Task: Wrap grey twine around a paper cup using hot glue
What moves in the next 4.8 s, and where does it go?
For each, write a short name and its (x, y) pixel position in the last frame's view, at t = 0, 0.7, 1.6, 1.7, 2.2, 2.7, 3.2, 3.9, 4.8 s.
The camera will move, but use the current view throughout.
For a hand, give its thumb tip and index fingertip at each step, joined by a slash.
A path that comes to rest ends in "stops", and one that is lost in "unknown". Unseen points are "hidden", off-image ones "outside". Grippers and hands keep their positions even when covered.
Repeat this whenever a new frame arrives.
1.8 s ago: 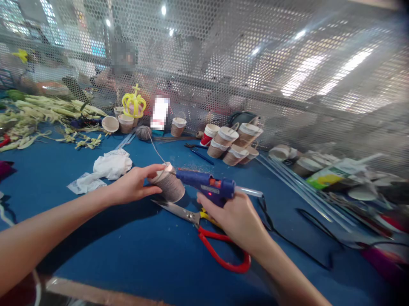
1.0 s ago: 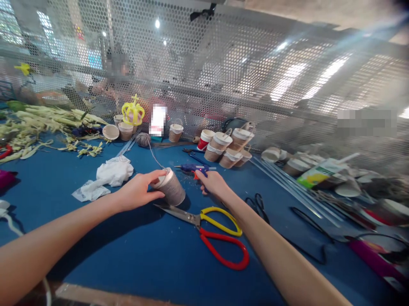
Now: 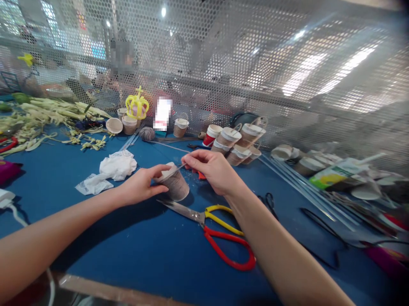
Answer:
twine-wrapped paper cup: (175, 183) (175, 182) (177, 184) (176, 184) (177, 185) (179, 175) (183, 189) stops
grey twine strand: (178, 150) (178, 152) (168, 159) (167, 160) (159, 157) (154, 150) (155, 158) (154, 159) (145, 153)
left hand: (166, 188)/(171, 168) (168, 188)/(173, 172) (168, 189)/(175, 177) (168, 189)/(175, 178) (168, 190)/(174, 181) (171, 185)/(170, 179) (170, 190)/(170, 186) (173, 184)/(165, 189) (164, 166)/(164, 170)
right hand: (183, 157)/(183, 163) (189, 157)/(190, 163) (181, 160)/(181, 165) (180, 160)/(181, 166) (177, 160)/(176, 166) (176, 184)/(176, 167) (177, 205)/(181, 173) (176, 206)/(179, 176) (178, 202)/(183, 172)

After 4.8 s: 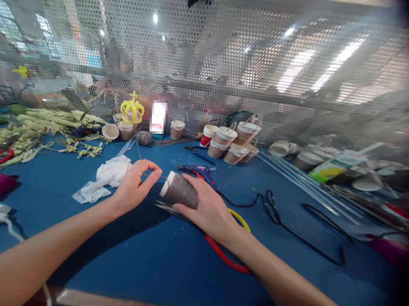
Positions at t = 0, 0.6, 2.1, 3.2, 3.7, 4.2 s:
twine-wrapped paper cup: (180, 191) (176, 192) (169, 182) stops
blue hot glue gun: (201, 173) (201, 173) (212, 182) (202, 191) (203, 189) (201, 192)
left hand: (160, 170)/(161, 173) (172, 197)/(173, 193) (165, 183)/(166, 184) (166, 187)/(168, 175) stops
right hand: (176, 205)/(180, 175) (171, 203)/(178, 174) (199, 192)/(201, 199) (198, 201)/(196, 205) stops

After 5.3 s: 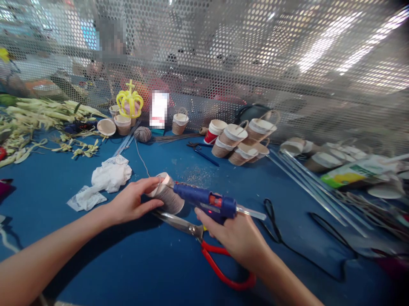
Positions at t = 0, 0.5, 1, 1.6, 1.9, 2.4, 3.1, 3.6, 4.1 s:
blue hot glue gun: (208, 201) (209, 199) (206, 202) (208, 192) (209, 196) (197, 214) (199, 213) (197, 214) (228, 171)
right hand: (198, 206)/(197, 213) (199, 204)/(199, 213) (199, 205)/(197, 212) (200, 197)/(198, 200) (201, 201)/(199, 208) (191, 220)/(195, 226) (194, 218)/(195, 224) (194, 220)/(195, 225) (215, 180)/(221, 185)

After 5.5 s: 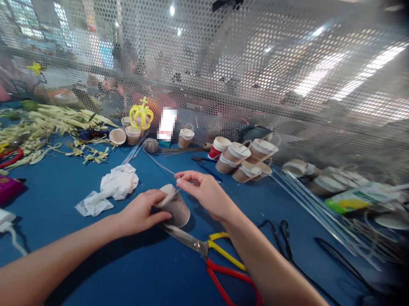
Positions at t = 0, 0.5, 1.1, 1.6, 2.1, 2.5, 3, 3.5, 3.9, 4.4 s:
twine-wrapped paper cup: (174, 207) (175, 211) (181, 216) (182, 216) (173, 219) (175, 217) (173, 205) (176, 204) (176, 205) (173, 206)
grey twine strand: (162, 167) (170, 166) (169, 169) (166, 170) (161, 171) (161, 170) (155, 170) stops
left hand: (170, 213)/(171, 204) (171, 215)/(174, 208) (174, 224)/(174, 220) (175, 225)/(175, 222) (173, 216)/(170, 214) (173, 219)/(172, 215) (170, 210)/(169, 207) (169, 211)/(171, 210) (169, 210)/(167, 211) (155, 179)/(153, 197)
right hand: (176, 181)/(179, 187) (185, 179)/(185, 184) (183, 184)/(185, 190) (183, 183)/(183, 195) (177, 188)/(178, 197) (178, 189)/(179, 198) (173, 196)/(170, 187) (173, 216)/(173, 191) (171, 217)/(172, 191) (171, 218)/(172, 192)

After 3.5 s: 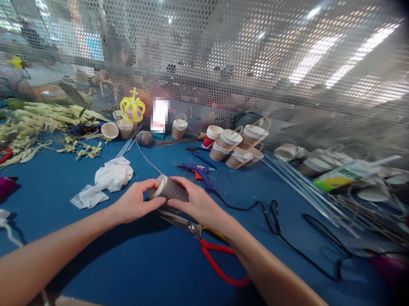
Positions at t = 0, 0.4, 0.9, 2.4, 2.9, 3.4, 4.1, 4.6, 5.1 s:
blue hot glue gun: (201, 172) (201, 172) (201, 172) (201, 172) (201, 170) (211, 190) (200, 209) (203, 207) (204, 206)
left hand: (163, 198)/(166, 196) (163, 197)/(162, 198) (148, 168)/(147, 185) (162, 194)/(164, 195) (161, 196)/(164, 196) (163, 195)/(165, 194) (164, 197)/(168, 179) (163, 198)/(167, 179) (161, 199)/(167, 178)
right hand: (168, 202)/(168, 179) (167, 204)/(166, 179) (166, 205)/(166, 180) (189, 155)/(185, 161) (203, 179)/(202, 174) (198, 200)/(196, 198) (194, 214)/(190, 216) stops

